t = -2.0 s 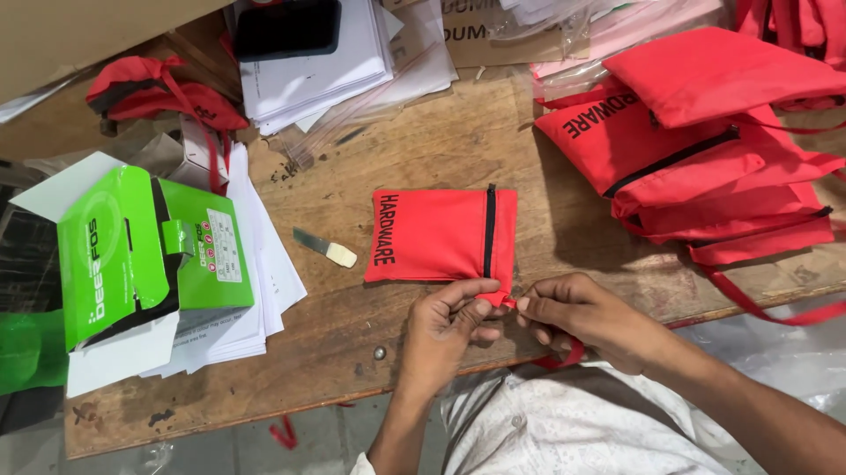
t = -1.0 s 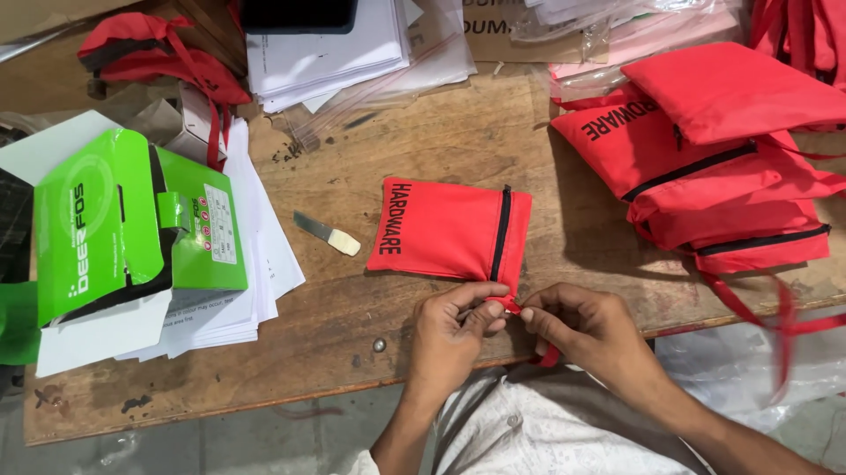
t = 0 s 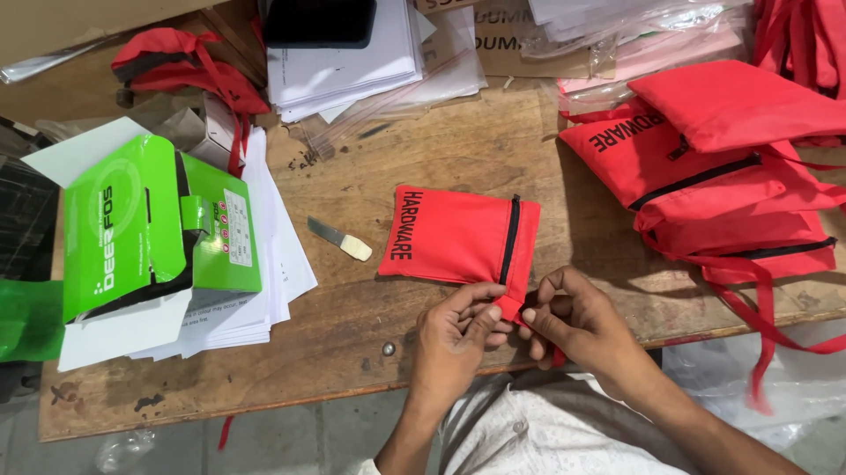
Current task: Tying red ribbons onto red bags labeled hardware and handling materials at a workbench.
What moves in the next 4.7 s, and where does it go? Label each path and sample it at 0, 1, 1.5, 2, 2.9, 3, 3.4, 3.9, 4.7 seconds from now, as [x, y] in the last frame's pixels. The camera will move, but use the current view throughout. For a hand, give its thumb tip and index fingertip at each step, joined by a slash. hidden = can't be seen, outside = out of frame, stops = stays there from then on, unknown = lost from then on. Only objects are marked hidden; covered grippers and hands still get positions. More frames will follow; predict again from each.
red ribbon piece: [555, 354] [550, 355] [550, 353] [551, 354] [497, 305] [495, 305] [494, 311] [484, 302] [520, 343]
left hand: [498, 306]/[504, 288] [509, 311]/[508, 290] [484, 298]/[480, 283] [469, 291]/[454, 290] [475, 291]/[447, 284] [473, 295]/[442, 300] [475, 292]/[453, 290] [462, 289]/[435, 295] [498, 310]/[447, 299]
right hand: [531, 313]/[542, 305] [524, 307]/[528, 305] [520, 307]/[510, 304] [519, 308]/[511, 304] [511, 312]/[505, 300] [509, 318]/[503, 293] [516, 337]/[504, 291] [532, 328]/[504, 277] [500, 293]/[501, 280]

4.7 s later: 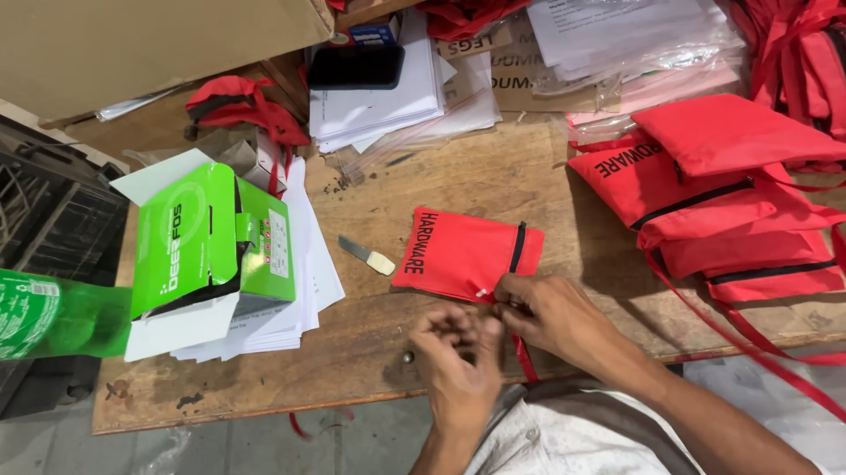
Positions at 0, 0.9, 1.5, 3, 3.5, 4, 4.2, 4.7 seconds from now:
red HARDWARE zip pouch: [468, 257] [461, 271] [452, 275] [559, 326] [535, 321] [498, 329] [504, 335] [527, 341]
red ribbon piece: [524, 359] [491, 349] [477, 391] [399, 397] [483, 246] [461, 362] [465, 373] [453, 354]
left hand: [503, 328]/[456, 317] [496, 367]/[490, 356] [471, 382]/[484, 382] [487, 262]/[511, 252] [479, 258]/[471, 231] [474, 269]/[487, 222] [483, 255]/[478, 228] [466, 255]/[483, 251]
right hand: [505, 313]/[506, 301] [500, 313]/[485, 302] [486, 329]/[480, 323] [540, 249]/[486, 228] [506, 219]/[492, 214] [492, 214]/[482, 226] [495, 228]/[473, 239] [492, 286]/[516, 238]

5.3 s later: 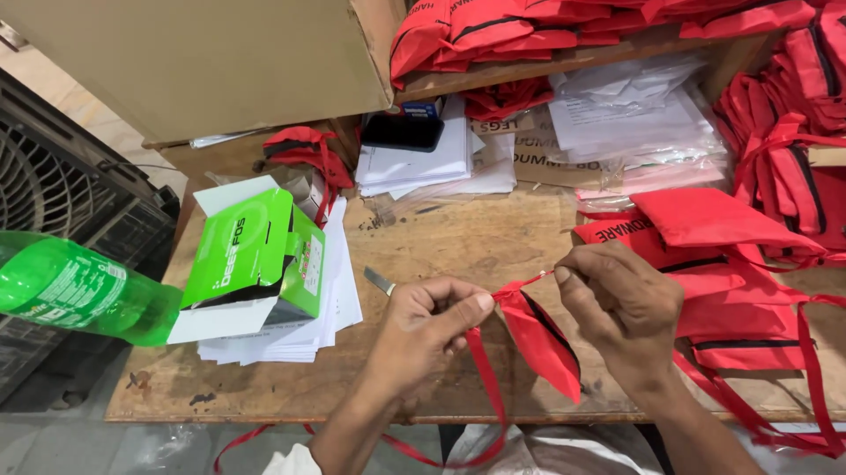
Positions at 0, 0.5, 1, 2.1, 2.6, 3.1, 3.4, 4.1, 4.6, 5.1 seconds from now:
red HARDWARE zip pouch: [542, 340] [580, 363] [547, 393] [573, 379] [543, 341] [484, 188] [504, 199] stops
small blade with cream handle: [381, 281] [381, 281] [381, 281] [381, 281] [381, 281] [381, 281] [381, 281] [378, 292] [445, 383] outside
red ribbon piece: [492, 383] [532, 386] [522, 403] [509, 372] [491, 380] [439, 311] [446, 345] [454, 380] [471, 363] [483, 360]
long red ribbon: hidden hidden hidden hidden hidden hidden hidden [357, 459] [365, 454] [387, 440]
left hand: [482, 301]/[488, 308] [527, 323]/[542, 322] [518, 319]/[514, 297] [518, 313]/[529, 311] [486, 309]/[498, 307] [458, 347]/[475, 355] [446, 404]/[465, 414] [460, 466]/[473, 474] outside outside/[489, 412]
right hand: [566, 273]/[567, 265] [557, 299]/[540, 287] [531, 291]/[523, 292] [538, 321]/[547, 298] [572, 323]/[579, 290] [498, 217]/[472, 199] [472, 261]/[458, 249] [426, 309]/[423, 282] [556, 474]/[541, 438] outside/[538, 472]

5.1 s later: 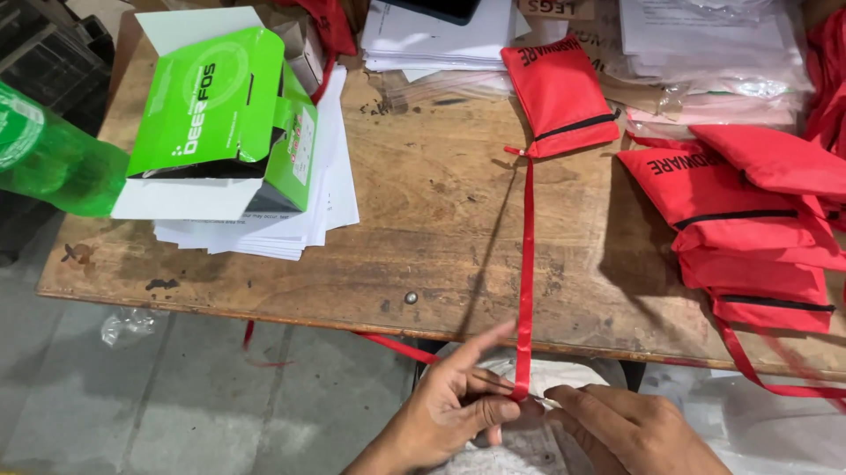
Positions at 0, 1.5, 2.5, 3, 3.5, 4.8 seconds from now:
red HARDWARE zip pouch: [560, 96] [558, 77] [727, 160] stops
red HARDWARE zip pouch: outside outside outside outside outside [587, 217]
small blade with cream handle: [539, 400] [447, 232] stops
red ribbon piece: [526, 277] [563, 261] [836, 212] stops
long red ribbon: [397, 347] [514, 382] [516, 373] [508, 364] [499, 353] [593, 330]
left hand: [514, 410]/[511, 330] [497, 386]/[510, 356] [499, 375]/[506, 363] unknown
right hand: [562, 422]/[558, 394] [566, 139]/[546, 115] [750, 76]/[686, 44] outside outside [640, 297]/[619, 293]

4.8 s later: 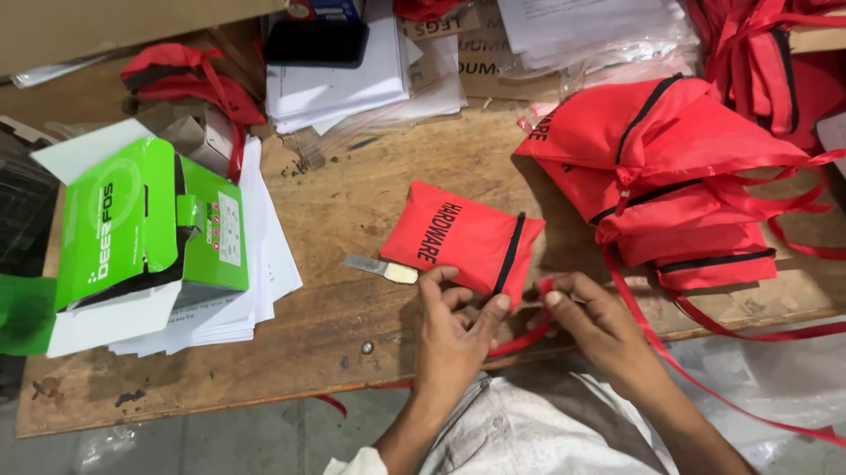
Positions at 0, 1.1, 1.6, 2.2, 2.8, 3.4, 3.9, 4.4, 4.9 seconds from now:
long red ribbon: [524, 338] [506, 335] [506, 335] [507, 338] [505, 337] [503, 338] [539, 367] [533, 365] [524, 369]
left hand: [503, 298]/[458, 272] [491, 326]/[493, 304] [496, 321]/[494, 304] [495, 318]/[495, 306] [494, 326]/[493, 305] [491, 320]/[493, 306] [490, 317]/[492, 306] [493, 320]/[495, 307] [499, 330]/[501, 316]
right hand: [560, 293]/[544, 293] [526, 275]/[518, 291] [526, 274]/[519, 291] [526, 275]/[519, 292] [525, 275]/[518, 291] [525, 276]/[519, 293] [537, 322]/[529, 340] [521, 328]/[516, 348] [514, 327]/[510, 342]

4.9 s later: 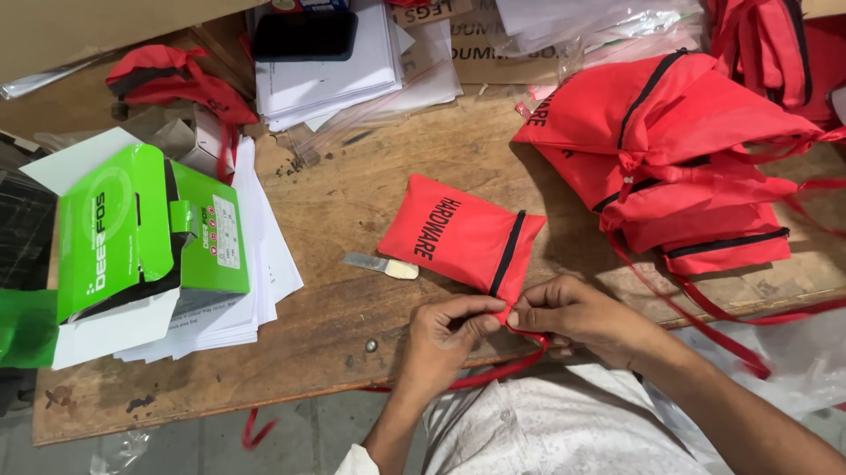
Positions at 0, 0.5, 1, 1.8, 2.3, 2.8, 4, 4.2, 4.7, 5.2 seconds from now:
red HARDWARE zip pouch: [461, 237] [458, 234] [459, 234] [457, 236] [459, 236] [457, 237] [516, 417] [537, 400] [493, 361] [503, 337]
long red ribbon: [526, 359] [497, 363] [508, 357] [505, 358] [492, 359] [497, 307] [437, 343] [419, 353] [315, 433] [318, 402]
left hand: [499, 320]/[501, 306] [500, 314]/[499, 304] [494, 327]/[494, 302] [468, 303]/[466, 292] [475, 314]/[464, 308] [505, 328]/[516, 322] [461, 333]/[481, 314] [474, 328]/[474, 317] [462, 298]/[451, 266] [463, 292]/[461, 252]
right hand: [514, 317]/[511, 332] [513, 336]/[509, 328] [518, 319]/[524, 341] [505, 322]/[508, 325] [495, 321]/[484, 293] [494, 303]/[490, 302] [516, 325]/[480, 305] [496, 308]/[469, 300] [473, 253]/[462, 252] [468, 235]/[453, 249]

